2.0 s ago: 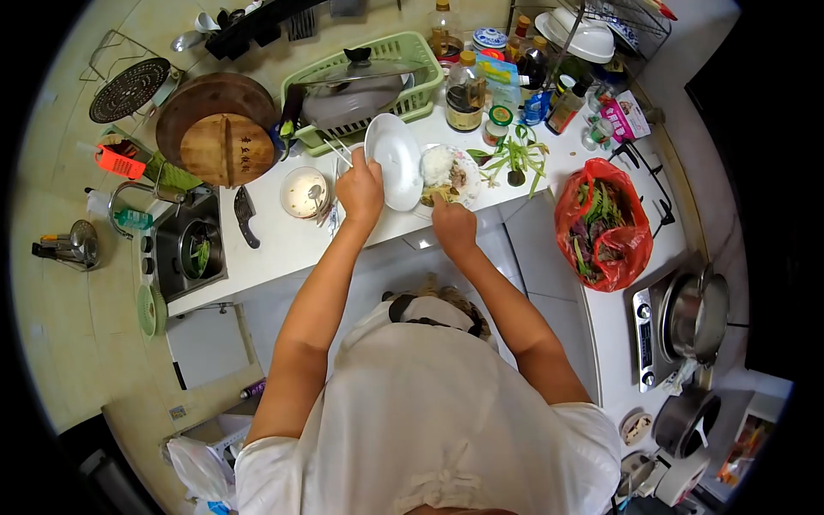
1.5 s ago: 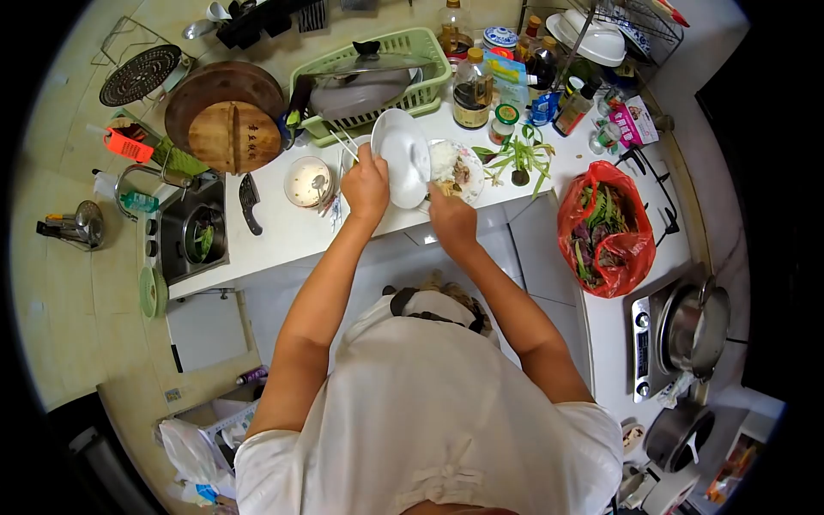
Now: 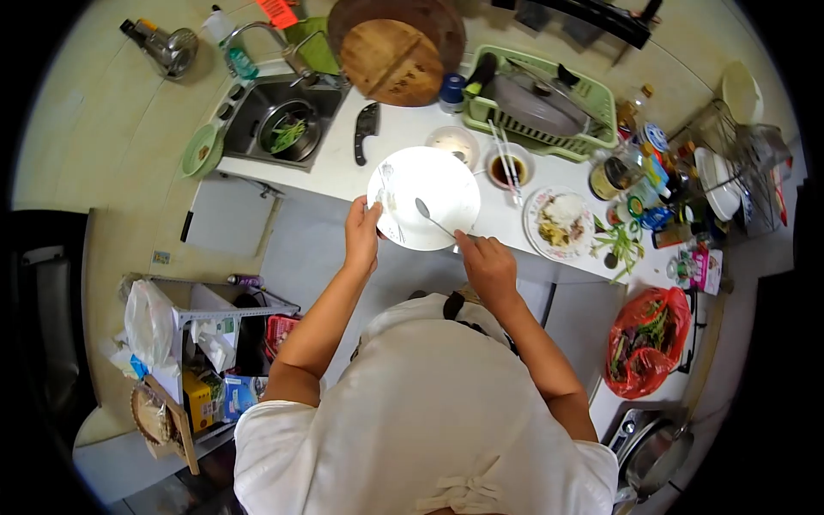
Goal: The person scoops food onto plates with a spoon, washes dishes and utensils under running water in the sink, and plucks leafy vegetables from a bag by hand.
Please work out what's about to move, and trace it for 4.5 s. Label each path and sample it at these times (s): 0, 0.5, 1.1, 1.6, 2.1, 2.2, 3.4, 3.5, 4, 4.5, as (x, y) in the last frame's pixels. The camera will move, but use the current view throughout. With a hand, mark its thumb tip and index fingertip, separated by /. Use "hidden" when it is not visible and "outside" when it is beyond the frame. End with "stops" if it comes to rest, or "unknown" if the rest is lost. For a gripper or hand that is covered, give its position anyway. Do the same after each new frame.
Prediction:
white plate: (424, 198) (368, 199) (388, 182) (380, 181) stops
metal spoon: (436, 220) (390, 197) stops
cream-colored bowl: (452, 145) (452, 145) (452, 145) (450, 150) (451, 156) (448, 155) (387, 162) stops
metal soup spoon: (460, 154) (460, 154) (460, 154) (456, 162) (456, 166) (451, 165) (381, 173) stops
bunch of white chopsticks: (456, 187) (456, 187) (456, 187) (456, 187) (456, 187) (456, 187) (456, 187) (456, 187) (456, 187) (459, 166)
left hand: (378, 205)/(382, 203) (339, 213)/(340, 211) (361, 196)/(365, 199) (358, 209)/(363, 210) (364, 212)/(369, 215) (366, 210)/(371, 213) (357, 192)/(361, 201) stops
right hand: (471, 251)/(461, 233) (422, 256)/(421, 230) (462, 226)/(461, 223) (462, 160)/(464, 166) (460, 167)/(464, 167) (455, 165)/(459, 165) (402, 168)/(399, 177) (400, 166)/(399, 175) (464, 198)/(478, 201) (447, 170)/(472, 156)

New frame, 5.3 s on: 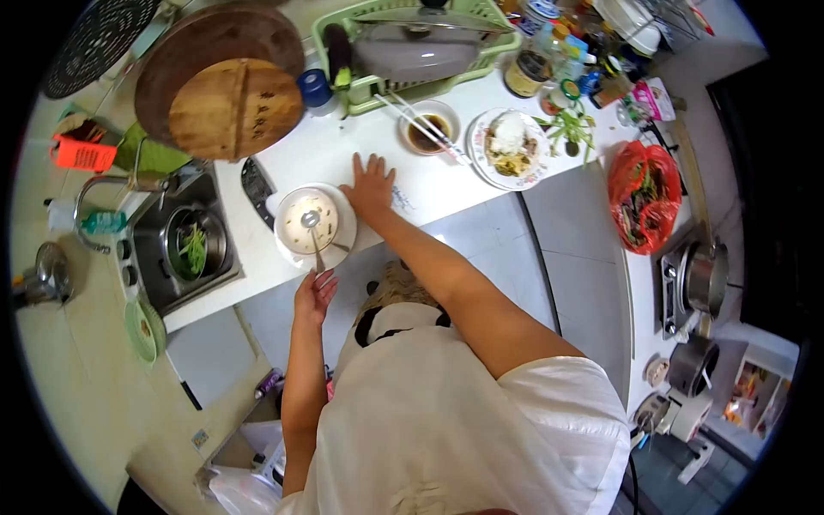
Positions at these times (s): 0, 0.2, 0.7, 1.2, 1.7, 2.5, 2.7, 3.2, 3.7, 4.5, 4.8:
white plate: (315, 234) (315, 234) (315, 234) (315, 234) (315, 234) (313, 229) (316, 231) (274, 249) (171, 259) (205, 234) (216, 233)
metal spoon: (340, 246) (340, 246) (340, 246) (340, 246) (340, 246) (317, 232) (320, 236) (274, 254) (191, 267) (213, 236) (229, 237)
cream-colored bowl: (308, 220) (308, 220) (308, 220) (308, 220) (308, 220) (324, 218) (325, 222) (275, 243) (169, 242) (209, 219) (220, 218)
metal soup spoon: (314, 237) (314, 237) (314, 237) (314, 237) (314, 237) (329, 230) (332, 233) (291, 259) (176, 251) (218, 219) (227, 213)
blue bowl: hidden hidden hidden (295, 236) (295, 236) (299, 230) (296, 231) (239, 249) (165, 251) (203, 227) (216, 228)
bunch of white chopsticks: (380, 180) (373, 185) (350, 217) (314, 270) (301, 291) (243, 278) (248, 283) (206, 306) (108, 270) (151, 252) (149, 251)
steel pot of greens: (194, 243) (194, 243) (194, 243) (194, 243) (194, 243) (185, 247) (188, 245) (174, 259) (164, 263) stops
left hand: (312, 272)/(319, 269) (310, 273)/(318, 271) (303, 298)/(310, 293) (286, 360)/(292, 353) (248, 374)/(252, 366) (203, 250)/(199, 239) (205, 242)/(205, 231) (188, 250)/(188, 245) (158, 250)/(169, 244) (209, 245)/(210, 241) (216, 244)/(218, 241)
right hand: (343, 187)/(359, 154) (363, 181)/(362, 156) (376, 178)/(380, 165) (386, 187)/(389, 175) (385, 202)/(393, 198) (348, 228)/(351, 225) (350, 238)/(351, 236) (296, 272)/(301, 268) (201, 254)/(204, 253) (220, 247)/(230, 240) (217, 250)/(222, 247)

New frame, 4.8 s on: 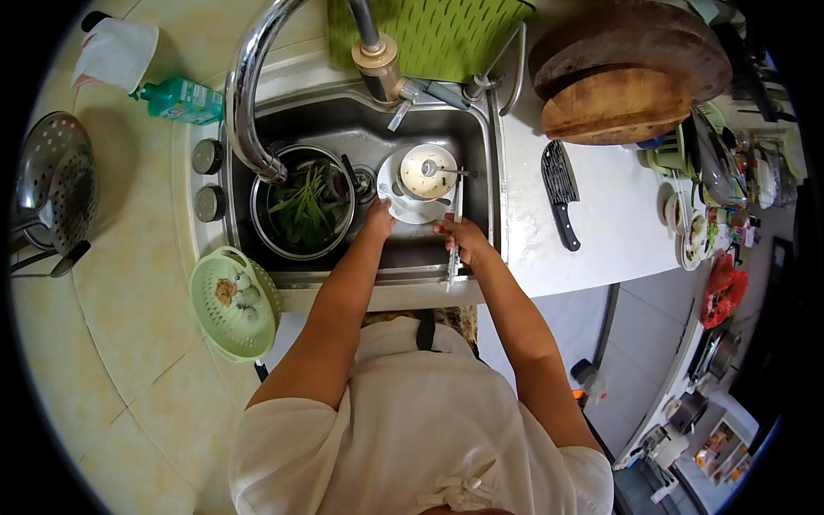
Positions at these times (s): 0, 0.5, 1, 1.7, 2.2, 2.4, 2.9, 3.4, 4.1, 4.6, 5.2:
white plate: (412, 188) (426, 212) stops
cream-colored bowl: (427, 171) (424, 186) (424, 186) (424, 186) (424, 186) (424, 186) (424, 186) (424, 186) (424, 186) (419, 183) (396, 216)
metal soup spoon: (443, 170) (447, 224) (447, 224) (447, 224) (447, 224) (447, 224) (447, 224) (447, 224) (447, 224) (430, 231) (410, 238)
blue bowl: (403, 179) hidden hidden hidden hidden hidden hidden hidden hidden hidden (421, 183)
bunch of white chopsticks: (456, 229) (444, 248) (458, 246) (432, 231) (428, 228) (427, 229) (425, 224) (427, 207) (433, 206) (443, 204) (441, 181)
chrome gooseneck faucet: (255, 46) (253, 52) (320, 55) (385, 53) (385, 53) (386, 55) (413, 71) stops
left hand: (390, 198)/(389, 194) (291, 185)/(278, 156) (338, 204)/(331, 167) (393, 164)/(382, 147) (413, 142)/(399, 109) (424, 143)/(406, 114) (419, 183)/(419, 178) (419, 206)/(420, 208) (419, 203)/(420, 207) (402, 188)/(392, 184) (370, 221)/(374, 211)
right hand: (443, 223)/(444, 218) (434, 237)/(435, 240) (446, 241)/(450, 239) (427, 228)/(427, 232) (421, 220)/(418, 222) (424, 217)/(418, 218) (426, 218)/(421, 217) (426, 236)/(441, 213) (437, 241)/(450, 226) (451, 236)/(460, 231) (451, 212)/(458, 207)

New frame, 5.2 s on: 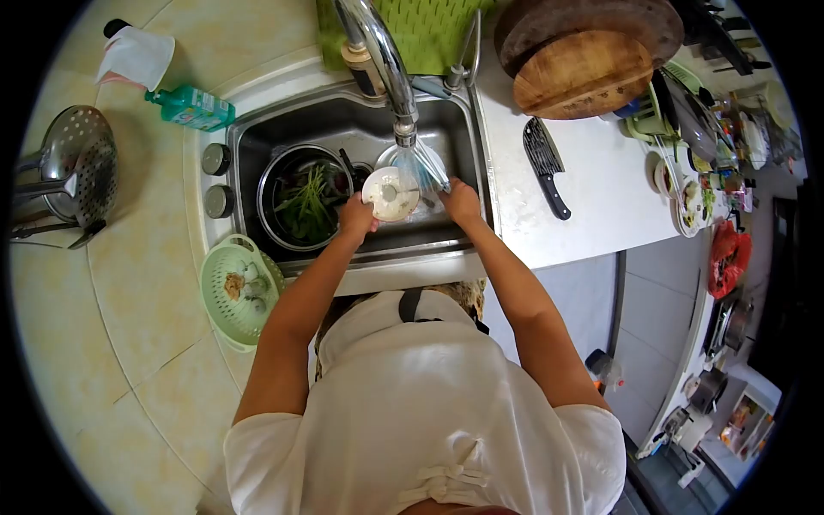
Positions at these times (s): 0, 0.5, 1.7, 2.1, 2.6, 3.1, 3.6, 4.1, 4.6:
cream-colored bowl: (390, 193) (379, 206) hidden hidden hidden hidden hidden hidden hidden
metal soup spoon: (398, 193) (384, 202) hidden hidden hidden hidden hidden hidden hidden
bunch of white chopsticks: (431, 165) (417, 150) (425, 140) (430, 156) (430, 173) (453, 197) (432, 186) (431, 182) (428, 191)
left hand: (368, 206)/(372, 198) (361, 220)/(362, 212) (389, 190)/(394, 186) (400, 186)/(403, 184) (391, 183)/(390, 185) (405, 193)/(392, 186) (404, 190)/(403, 190) (406, 193)/(401, 192) (402, 198)/(401, 196)
right hand: (443, 192)/(450, 188) (426, 175)/(445, 172) (439, 176)/(448, 175) (435, 176)/(443, 177) (427, 190)/(439, 181) (464, 233)/(469, 203) (455, 209)/(448, 189) (454, 190)/(443, 171) (447, 209)/(442, 185)

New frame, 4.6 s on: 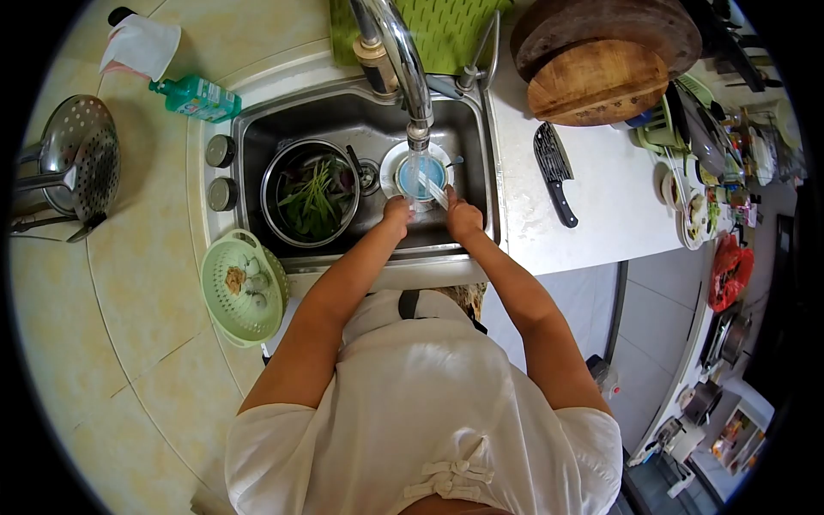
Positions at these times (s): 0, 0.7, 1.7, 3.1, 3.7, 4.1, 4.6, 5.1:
chrome gooseneck faucet: (402, 54) (402, 54) (402, 54) (384, 49) (360, 38) (396, 8) stops
left hand: (408, 197)/(407, 195) (410, 197)/(407, 200) (408, 152)/(432, 159) (416, 109)/(426, 105) (412, 97)/(414, 102) (397, 98)/(402, 101) (417, 196)/(416, 197) (527, 225)/(523, 226)
right hand: (454, 211)/(450, 187) (443, 218)/(451, 191) (407, 159)/(406, 159) (460, 207)/(468, 192) (547, 221)/(549, 208) (600, 228)/(600, 215) (643, 270)/(642, 267) (663, 303)/(657, 302)

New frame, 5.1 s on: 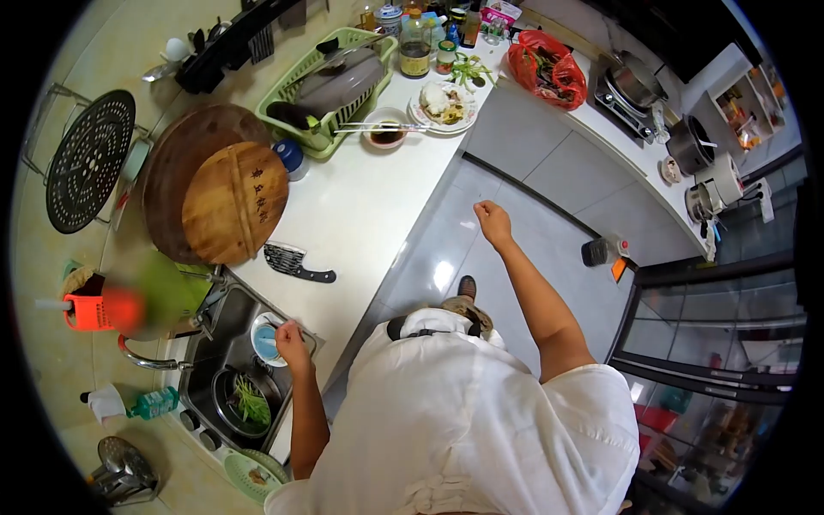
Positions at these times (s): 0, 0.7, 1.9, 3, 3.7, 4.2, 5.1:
red plastic bag of leafy vegetables: (547, 68) (547, 68) (553, 70) (337, 222) (320, 234) (316, 242) (323, 241)
left hand: (293, 323)/(294, 326) (470, 206)/(468, 209) (534, 59)/(530, 59) (314, 275)/(315, 273) (304, 261)/(289, 248) (288, 261)/(280, 239) (308, 259)/(299, 255)
right hand: (477, 205)/(478, 208) (563, 136)/(567, 128) (591, 87)/(587, 80) (381, 159)/(376, 161) (334, 205)/(319, 210) (338, 212)/(332, 211) (353, 208)/(339, 196)

